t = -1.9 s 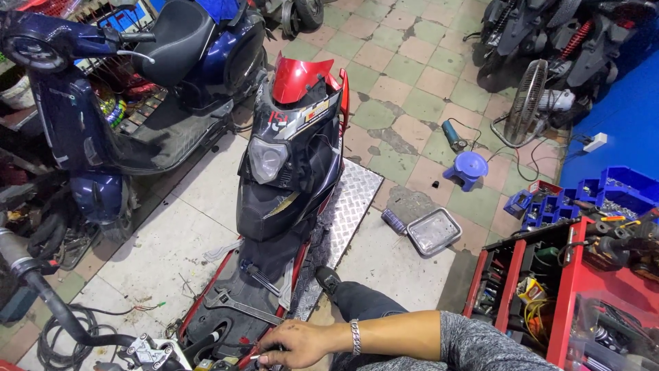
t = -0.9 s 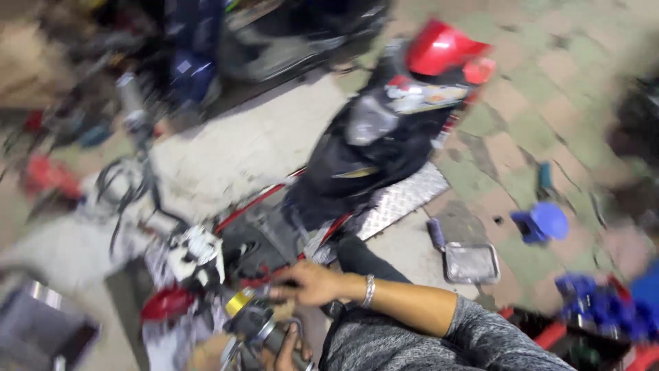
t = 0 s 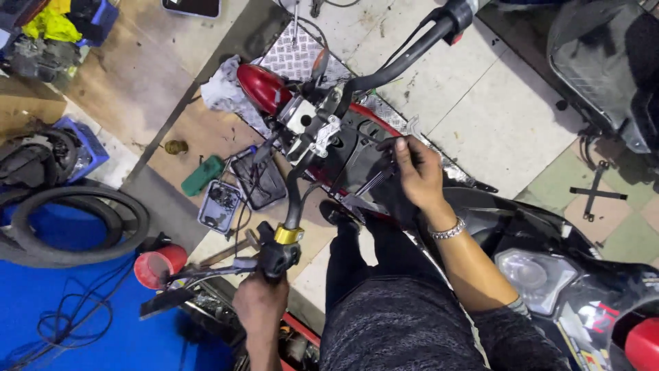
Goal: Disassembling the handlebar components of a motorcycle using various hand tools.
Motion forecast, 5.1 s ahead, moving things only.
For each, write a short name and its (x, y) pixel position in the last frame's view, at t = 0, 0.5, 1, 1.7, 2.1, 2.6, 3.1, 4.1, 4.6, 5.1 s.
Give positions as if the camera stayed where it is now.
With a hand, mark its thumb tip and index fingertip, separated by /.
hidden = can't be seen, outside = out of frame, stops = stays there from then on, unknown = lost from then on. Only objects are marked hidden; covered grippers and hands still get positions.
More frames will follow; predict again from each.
metal hex key wrench: (387, 150) (371, 133) (383, 120) (379, 134) (368, 138) (377, 135) (369, 154) (386, 139) (350, 121) (349, 119)
left hand: (281, 272)/(270, 284) (283, 268)/(278, 284) (290, 274)/(284, 279) (278, 281)/(271, 286) (280, 275)/(271, 280) (282, 278)/(271, 280) (285, 274)/(270, 274) (285, 279)/(276, 283) (281, 274)/(270, 281) (280, 273)/(268, 281)
right hand: (395, 142)/(383, 149) (377, 157)/(387, 152) (396, 122)/(366, 123) (394, 137)/(364, 126) (362, 146)/(379, 143) (390, 141)/(366, 114) (369, 181)/(373, 151) (382, 145)/(381, 142) (356, 127)/(355, 126) (351, 131)/(359, 127)

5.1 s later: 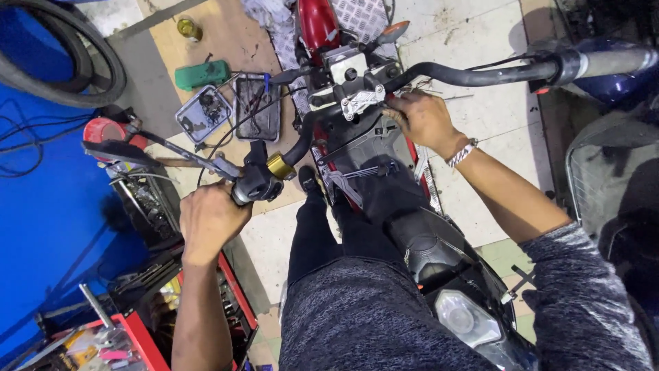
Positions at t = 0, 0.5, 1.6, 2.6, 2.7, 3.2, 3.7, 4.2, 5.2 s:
metal hex key wrench: (392, 102) (378, 131) (359, 121) (366, 127) (372, 132) (333, 136) (361, 128) (364, 113) (356, 123)
left hand: (248, 211)/(232, 212) (247, 213)/(232, 214) (243, 203)/(231, 197) (245, 205)/(232, 197) (246, 208)/(233, 201) (245, 206)/(232, 199) (246, 208)/(234, 200) (245, 208)/(234, 201) (243, 202)/(230, 197)
right hand: (388, 115)/(397, 116) (374, 144)/(351, 159) (353, 124)/(359, 121) (366, 130)/(379, 133) (379, 142)/(386, 150) (323, 136)/(311, 147) (354, 128)/(355, 131) (359, 124)/(356, 120) (346, 125)/(362, 118)

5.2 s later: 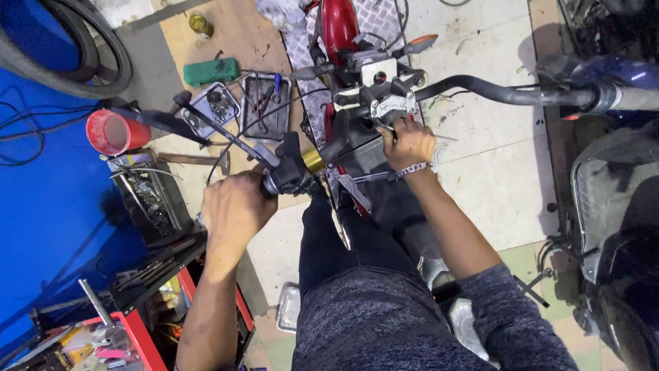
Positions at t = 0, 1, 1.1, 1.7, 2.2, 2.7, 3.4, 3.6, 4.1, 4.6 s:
metal hex key wrench: (386, 127) (408, 137) (402, 144) (346, 169) (373, 147) (423, 122) (456, 104) (453, 110) (365, 129) (380, 133)
left hand: (276, 204)/(261, 198) (287, 219)/(274, 214) (279, 213)/(279, 200) (275, 224)/(275, 206) (288, 230)/(281, 232) (298, 233)/(282, 233) (286, 226)/(271, 223) (285, 224)/(269, 221) (293, 226)/(278, 226) (290, 223)/(276, 220)
right hand: (376, 129)/(391, 122) (419, 149)/(425, 155) (408, 154)/(420, 165) (344, 176)/(354, 185) (369, 154)/(364, 159) (421, 124)/(417, 133) (417, 104)/(417, 102) (416, 105)/(423, 106) (364, 129)/(343, 136) (421, 97)/(405, 107)

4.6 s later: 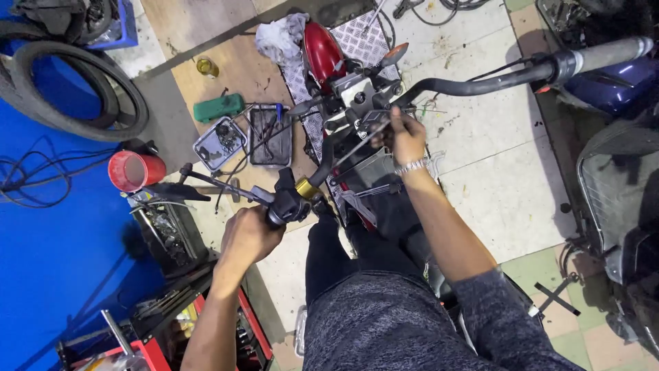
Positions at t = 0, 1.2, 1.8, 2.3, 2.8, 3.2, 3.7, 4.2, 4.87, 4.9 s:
metal hex key wrench: (362, 143) (410, 121) (427, 111) (397, 148) (423, 107) (419, 133) (423, 123) (419, 121) (413, 108) (412, 107)
right hand: (395, 106)/(383, 117) (406, 125)/(417, 123) (437, 121)/(429, 94) (404, 166)/(393, 139) (410, 118)/(420, 105) (420, 144)/(434, 144) (424, 128)/(424, 117) (421, 126)/(422, 133) (400, 120)/(401, 115) (398, 122)/(400, 115)

